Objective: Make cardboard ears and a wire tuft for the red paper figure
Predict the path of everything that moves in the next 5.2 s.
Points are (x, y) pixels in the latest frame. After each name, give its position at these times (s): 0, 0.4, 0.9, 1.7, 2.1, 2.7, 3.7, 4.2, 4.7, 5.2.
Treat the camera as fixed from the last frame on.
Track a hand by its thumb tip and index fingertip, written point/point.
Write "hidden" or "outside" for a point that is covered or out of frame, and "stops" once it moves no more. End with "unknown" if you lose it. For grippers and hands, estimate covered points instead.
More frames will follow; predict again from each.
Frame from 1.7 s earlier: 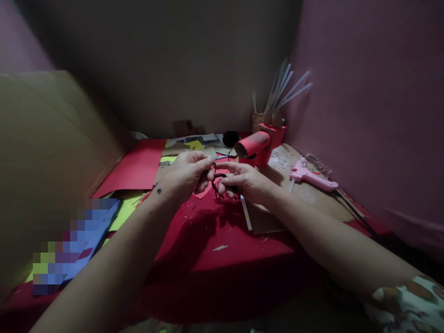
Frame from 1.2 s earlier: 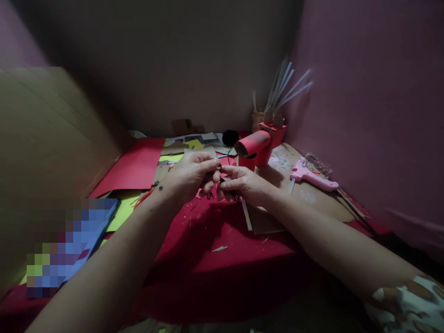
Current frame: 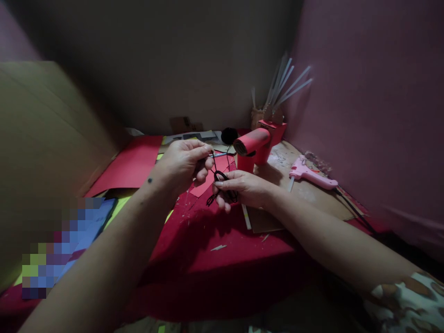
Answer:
black wire tuft: (219, 186) (218, 188) (213, 176) (223, 193) (215, 192) (217, 198) (218, 201) (219, 195) stops
left hand: (214, 150)/(211, 154) (213, 146)/(209, 150) (213, 147)/(210, 153) (227, 159)/(217, 168) (215, 152)/(208, 162) (212, 154)/(211, 154) (208, 157)/(206, 154) (225, 180)/(220, 184) (223, 179)/(219, 184) (220, 179)/(217, 183)
right hand: (214, 185)/(216, 193) (212, 185)/(217, 192) (208, 195)/(209, 176) (217, 187)/(211, 184) (215, 170)/(213, 174) (215, 182)/(216, 188) (217, 185)/(223, 192) (219, 178)/(224, 183) stops

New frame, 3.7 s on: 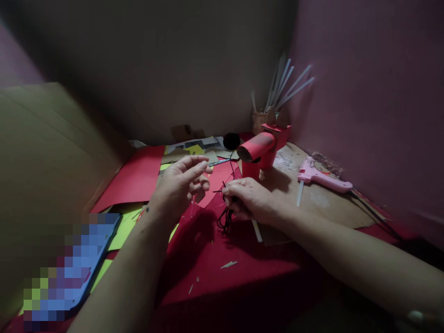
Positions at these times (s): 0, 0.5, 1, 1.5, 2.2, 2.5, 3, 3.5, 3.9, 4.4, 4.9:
black wire tuft: (225, 214) (226, 206) (226, 205) (227, 204) (229, 200) (231, 198) (230, 196) (236, 192) (235, 193) (230, 194) (234, 200)
left hand: (212, 167)/(210, 164) (232, 191)/(226, 195) (229, 189)/(225, 195) (226, 190)/(223, 193) (226, 182)/(220, 188) (228, 184)/(225, 189) (225, 189)/(225, 196) (227, 213)/(226, 220) (224, 206)/(221, 210) (211, 182)/(213, 178) (218, 187)/(216, 186)
right hand: (224, 196)/(230, 203) (225, 188)/(231, 193) (230, 187)/(230, 191) (227, 187)/(230, 191) (227, 180)/(228, 190) (227, 179)/(226, 188) (231, 173)/(227, 177) (232, 173)/(234, 178) (233, 171)/(233, 179) (231, 171)/(241, 174) (229, 172)/(242, 177)

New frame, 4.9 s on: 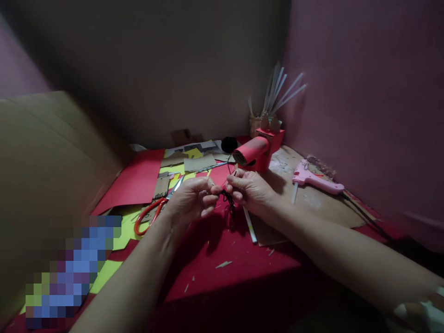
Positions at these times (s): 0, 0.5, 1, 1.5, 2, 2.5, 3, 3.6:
black wire tuft: (229, 202) (226, 196) (214, 201) (216, 200) (219, 201) (221, 199) (221, 200) (217, 201)
left hand: (214, 189)/(212, 188) (213, 185)/(210, 185) (208, 182)/(205, 182) (203, 176)/(200, 174) (224, 187)/(230, 181) (222, 185)/(229, 187) (226, 185)/(222, 167) (222, 188)/(218, 173)
right hand: (225, 175)/(237, 180) (224, 175)/(235, 176) (214, 191)/(219, 192) (216, 191)/(223, 195) (222, 183)/(224, 186) (221, 182)/(225, 183) (220, 182)/(227, 177) (219, 181)/(221, 185)

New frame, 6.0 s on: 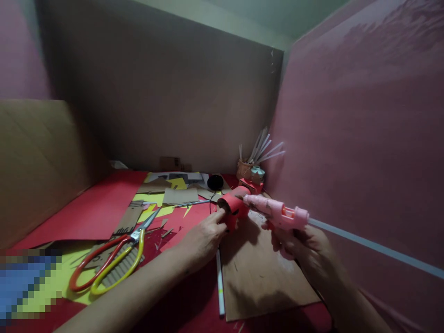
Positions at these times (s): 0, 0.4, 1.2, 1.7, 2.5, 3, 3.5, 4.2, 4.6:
black wire tuft: (211, 201) (210, 202) (208, 203) (207, 204) (210, 204) (206, 227) (217, 209) hidden hidden
pink glue gun: (280, 214) (266, 212) (265, 210) (264, 211) (286, 227) (292, 239) stops
left hand: (229, 228)/(242, 221) (228, 224)/(244, 216) (231, 227)/(247, 212) (230, 229)/(242, 222) (218, 233)/(230, 237) (215, 219)/(214, 231) (217, 208)/(216, 209) (226, 198)/(226, 203) (224, 204)/(231, 203)
right hand: (277, 229)/(268, 231) (265, 227)/(262, 234) (264, 224)/(262, 233) (262, 224)/(263, 235) (295, 237)/(290, 220) (278, 230)/(266, 219) (231, 211)/(231, 197) (230, 209)/(229, 201) (229, 209)/(228, 200)

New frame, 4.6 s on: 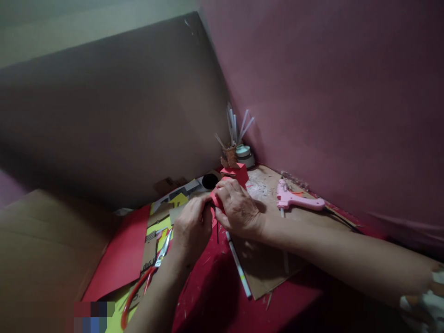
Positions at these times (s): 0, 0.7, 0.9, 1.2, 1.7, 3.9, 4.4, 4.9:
black wire tuft: hidden hidden hidden hidden (207, 205) (208, 213) (197, 215) (193, 197)
red and yellow scissors: (151, 272) (151, 272) (151, 272) (151, 272) (151, 272) (151, 272) (161, 274) (144, 286)
left hand: (209, 205)/(214, 201) (209, 202)/(212, 200) (209, 202)/(212, 200) (208, 203)/(212, 201) (208, 207)/(206, 195) (193, 237)/(193, 241) (155, 290)/(155, 278) (159, 297)/(153, 293)
right hand: (217, 206)/(213, 198) (217, 206)/(213, 197) (217, 206)/(213, 198) (218, 206)/(214, 197) (217, 207)/(214, 196) (234, 197)/(237, 190) (236, 203)/(237, 194) (234, 198)/(238, 190)

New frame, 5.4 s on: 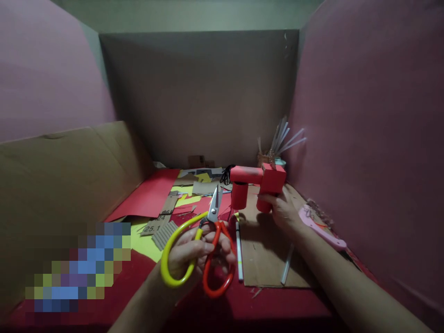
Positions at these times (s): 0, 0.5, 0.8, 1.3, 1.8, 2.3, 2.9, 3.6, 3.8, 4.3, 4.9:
red and yellow scissors: (204, 239) (212, 224) (217, 223) (216, 220) (210, 221) (214, 233) (214, 230) (218, 222) (219, 223) stops
left hand: (213, 247)/(219, 243) (223, 230)/(228, 225) (227, 224)/(223, 223) (220, 213)/(219, 213) (215, 214)/(207, 226) (216, 237)/(214, 229) (216, 232)/(219, 212) (223, 219)/(219, 216) (226, 217)/(226, 218) (226, 215)/(230, 217) (231, 216)/(232, 240)

